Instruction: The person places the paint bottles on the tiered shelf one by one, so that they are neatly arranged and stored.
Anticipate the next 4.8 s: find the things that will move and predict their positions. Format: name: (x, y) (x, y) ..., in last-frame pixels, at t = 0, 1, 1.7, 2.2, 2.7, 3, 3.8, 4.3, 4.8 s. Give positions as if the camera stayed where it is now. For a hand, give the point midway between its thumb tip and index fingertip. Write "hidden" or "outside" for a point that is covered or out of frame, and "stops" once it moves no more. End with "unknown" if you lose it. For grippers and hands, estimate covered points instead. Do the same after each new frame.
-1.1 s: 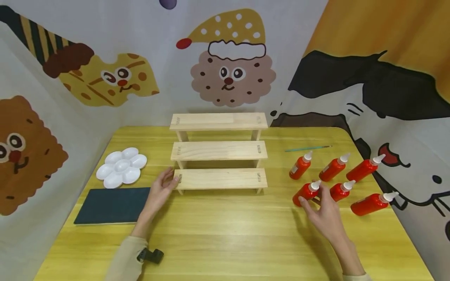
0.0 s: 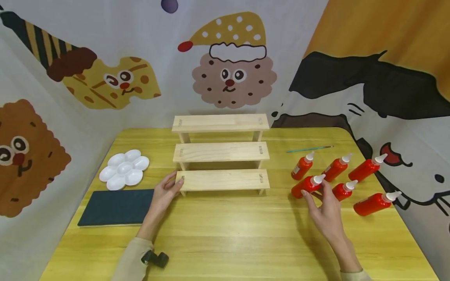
red paint bottle with white nozzle: (307, 187) (283, 161) (256, 139) (229, 117) (204, 106) (196, 107) stops
right hand: (310, 187) (285, 161) (257, 136) (228, 113) (201, 102) (193, 102) (193, 101) (210, 93) (244, 91)

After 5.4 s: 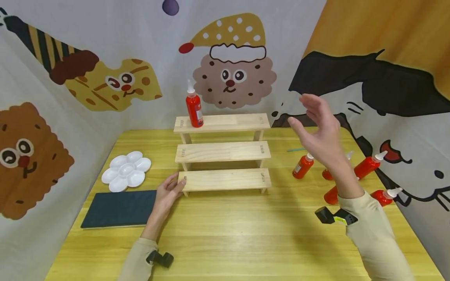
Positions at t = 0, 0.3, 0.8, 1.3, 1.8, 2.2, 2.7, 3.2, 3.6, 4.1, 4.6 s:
red paint bottle with white nozzle: (335, 194) (335, 194) (335, 194) (335, 194) (335, 194) (338, 192) (337, 187) (339, 170) (330, 154) (309, 138) (285, 121)
right hand: (298, 108) (319, 122) (347, 148) (365, 168) (353, 187) (346, 190) (343, 185) (345, 167) (335, 151) (313, 135) (287, 117)

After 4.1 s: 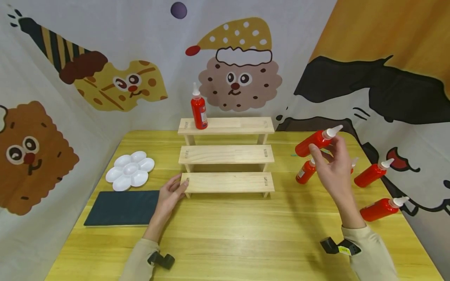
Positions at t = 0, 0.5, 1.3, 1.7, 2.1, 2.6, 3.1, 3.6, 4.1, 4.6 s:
red paint bottle with white nozzle: (314, 142) (290, 124) (247, 111) (238, 109) (230, 109) stops
right hand: (318, 140) (292, 121) (247, 105) (236, 103) (231, 103) (243, 103) (278, 106) (319, 115) (363, 129) (391, 151)

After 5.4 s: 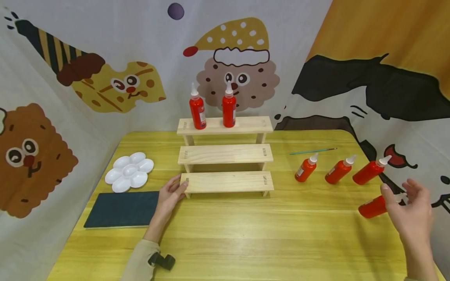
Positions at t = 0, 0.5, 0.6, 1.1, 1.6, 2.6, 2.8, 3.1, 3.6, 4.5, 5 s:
red paint bottle with white nozzle: (375, 207) (379, 207) (379, 207) (377, 207) (381, 197) (364, 160) (350, 150) (334, 138) (298, 120) (263, 110) (259, 108)
right hand: (405, 186) (391, 197) (389, 198) (389, 203) (395, 194) (374, 154) (359, 145) (340, 132) (301, 114) (263, 101) (260, 99)

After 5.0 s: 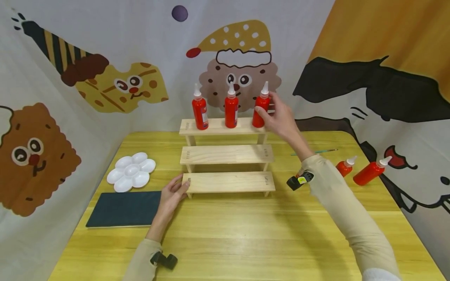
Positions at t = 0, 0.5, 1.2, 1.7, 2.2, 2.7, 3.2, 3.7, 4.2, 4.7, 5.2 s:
orange-red paint bottle with white nozzle: (306, 171) (306, 171) (306, 171) (306, 171) (306, 171) (308, 170) (308, 170) (310, 162) (303, 154) (286, 146) (261, 140)
right hand: (262, 100) (281, 101) (309, 123) (317, 143) (316, 158) (311, 166) (311, 166) (310, 160) (304, 153) (287, 144) (261, 137)

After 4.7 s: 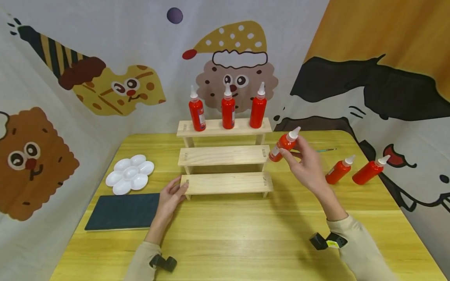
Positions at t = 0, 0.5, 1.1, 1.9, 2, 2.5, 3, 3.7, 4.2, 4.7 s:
orange-red paint bottle with white nozzle: (283, 146) (258, 140) (225, 142) (200, 143) stops
right hand: (284, 144) (258, 138) (223, 138) (198, 138) (197, 137) (202, 133) (218, 127) (259, 125) (293, 124) (328, 128)

